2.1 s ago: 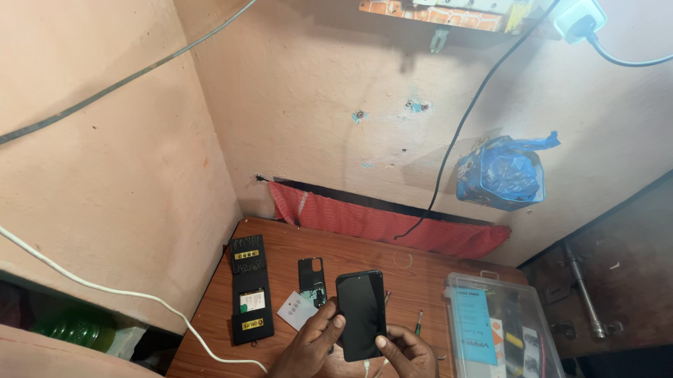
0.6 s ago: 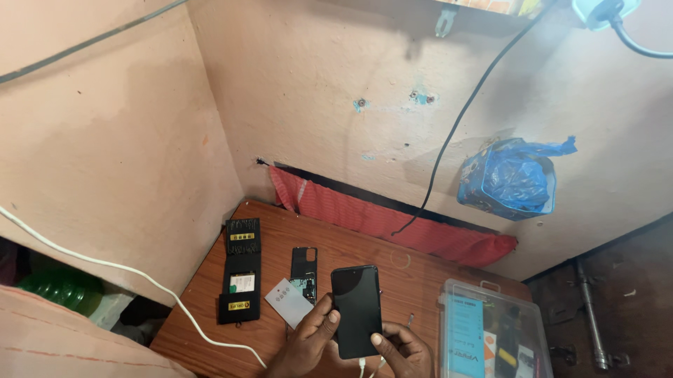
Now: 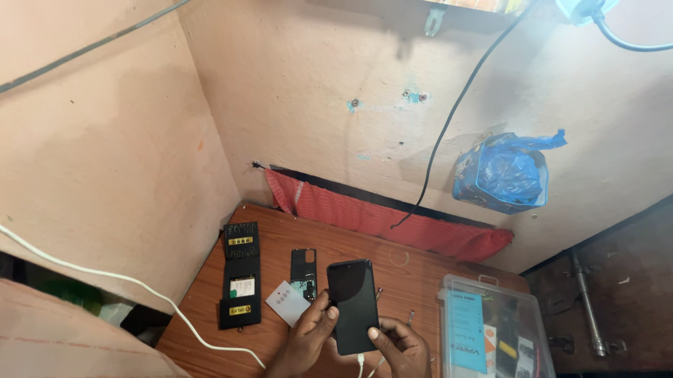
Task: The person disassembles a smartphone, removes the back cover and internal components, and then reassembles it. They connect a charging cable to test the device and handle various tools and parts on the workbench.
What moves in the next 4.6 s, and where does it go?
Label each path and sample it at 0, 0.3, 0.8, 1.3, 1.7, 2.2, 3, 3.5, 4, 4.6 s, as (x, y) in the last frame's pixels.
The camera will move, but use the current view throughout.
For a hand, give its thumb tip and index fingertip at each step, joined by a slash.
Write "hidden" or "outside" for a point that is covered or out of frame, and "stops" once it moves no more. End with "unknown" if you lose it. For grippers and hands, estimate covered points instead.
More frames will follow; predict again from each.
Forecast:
opened black smartphone: (353, 307) (347, 300) (341, 296) (336, 295) (324, 295) (312, 288) (325, 291) (326, 294) (320, 304) (320, 302)
left hand: (333, 305)/(349, 296) (329, 299)/(345, 289) (324, 289)/(339, 287) (330, 296)/(327, 283) (334, 299)/(330, 285) (299, 286)/(323, 265) (326, 288)/(336, 276) (325, 287)/(337, 279) (318, 280)/(327, 279) (318, 277)/(326, 277)
right hand: (374, 331)/(370, 326) (368, 325)/(365, 319) (354, 321)/(354, 315) (342, 317)/(348, 309) (328, 323)/(338, 306) (358, 331)/(360, 325) (353, 323)/(350, 323) (348, 330)/(344, 330) (346, 337)/(342, 336) (347, 337)/(343, 334)

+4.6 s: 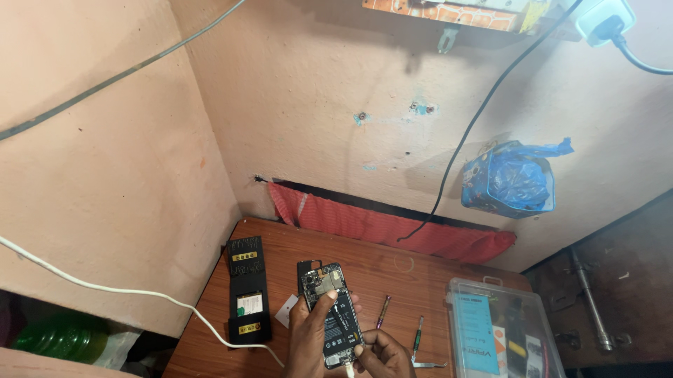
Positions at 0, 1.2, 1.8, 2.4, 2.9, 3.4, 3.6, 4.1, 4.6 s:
opened black smartphone: (333, 314) (329, 316) (339, 315) (343, 306) (358, 306) (368, 308) (367, 308) (336, 307) (317, 320)
left hand: (334, 291)/(340, 290) (330, 294)/(336, 291) (318, 325)/(352, 297) (342, 311)/(344, 293) (340, 304)/(348, 293) (345, 310)/(347, 295) (346, 309)/(348, 293) (357, 308)/(352, 298) (326, 300)/(316, 281)
right hand: (360, 347)/(355, 345) (357, 347)/(352, 345) (369, 345)/(361, 340) (343, 355)/(359, 303) (375, 333)/(372, 311) (387, 330)/(379, 310) (387, 331)/(379, 311) (360, 337)/(353, 311) (370, 345)/(366, 331)

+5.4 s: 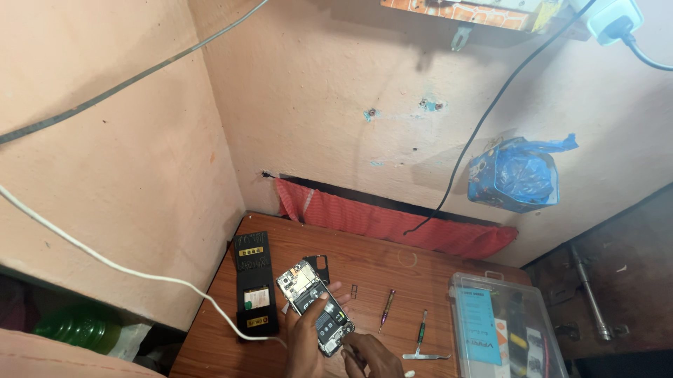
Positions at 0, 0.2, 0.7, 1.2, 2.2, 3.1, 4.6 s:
opened black smartphone: (316, 308) (313, 307) (322, 302) (318, 300) (211, 266) (313, 299) (377, 352)
white charging cable: (207, 297) (194, 305) (209, 286) (194, 308) (117, 320) (194, 328) (194, 328)
left hand: (323, 293)/(322, 281) (321, 294)/(321, 281) (351, 323)/(336, 289) (347, 322)/(328, 289) (247, 289)/(230, 251) (323, 341)/(326, 293) (383, 351)/(382, 337)
right hand: (344, 352)/(344, 335) (341, 349)/(342, 336) (348, 349)/(350, 340) (348, 346)/(350, 340) (245, 315)/(244, 309) (345, 304)/(339, 294) (408, 353)/(395, 345)

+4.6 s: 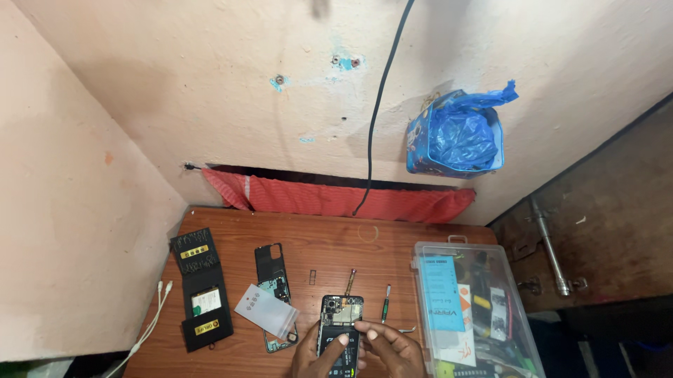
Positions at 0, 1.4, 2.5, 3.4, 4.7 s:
opened black smartphone: (341, 338) (351, 341) (353, 343) (342, 343) (319, 320)
left hand: (345, 337)/(346, 321) (357, 344)/(353, 320) (360, 348)/(355, 320) (356, 344)/(338, 313) (356, 344)/(323, 308)
right hand: (373, 333)/(360, 326) (380, 333)/(365, 330) (376, 337)/(368, 327) (382, 350)/(372, 344) (387, 351)/(365, 338)

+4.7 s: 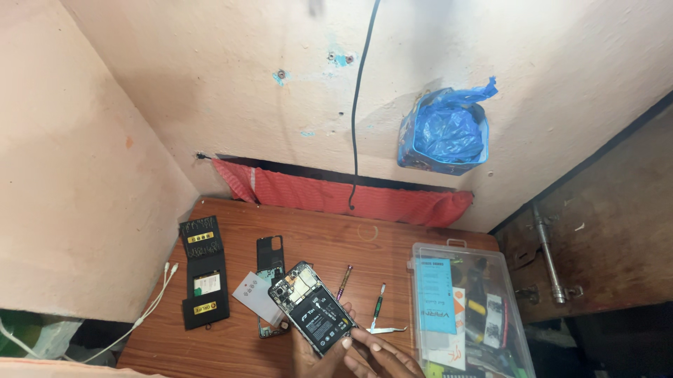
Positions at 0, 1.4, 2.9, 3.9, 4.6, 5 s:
opened black smartphone: (312, 310) (322, 308) (340, 318) (344, 319) stops
left hand: (345, 334)/(317, 297) (349, 336)/(319, 293) (350, 330)/(343, 304) (349, 329)/(343, 309) stops
right hand: (378, 345)/(358, 332) (367, 328)/(371, 309) (359, 313)/(369, 286) (354, 313)/(354, 292) (354, 316)/(351, 303) (354, 316)/(352, 303)

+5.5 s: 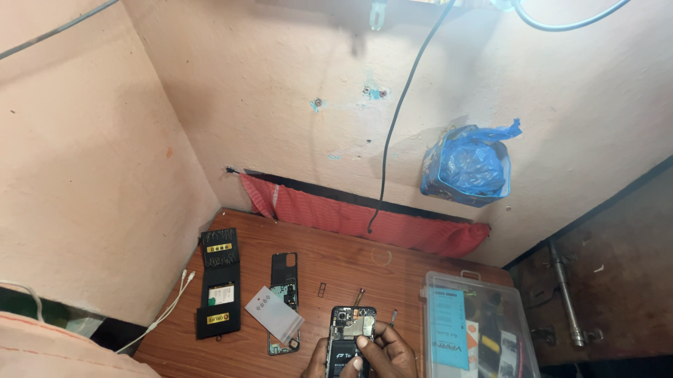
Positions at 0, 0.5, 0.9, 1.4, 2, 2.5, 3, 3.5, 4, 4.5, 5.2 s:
opened black smartphone: (350, 347) (352, 344) (355, 350) (352, 360) stops
left hand: (355, 353)/(348, 333) (355, 351)/(350, 333) (359, 356)/(356, 340) (358, 358)/(356, 346) (356, 362)/(354, 348) (353, 359)/(352, 346) (354, 361)/(352, 346) (354, 361)/(351, 349) (353, 362)/(349, 343) (354, 363)/(350, 347) (357, 361)/(352, 351)

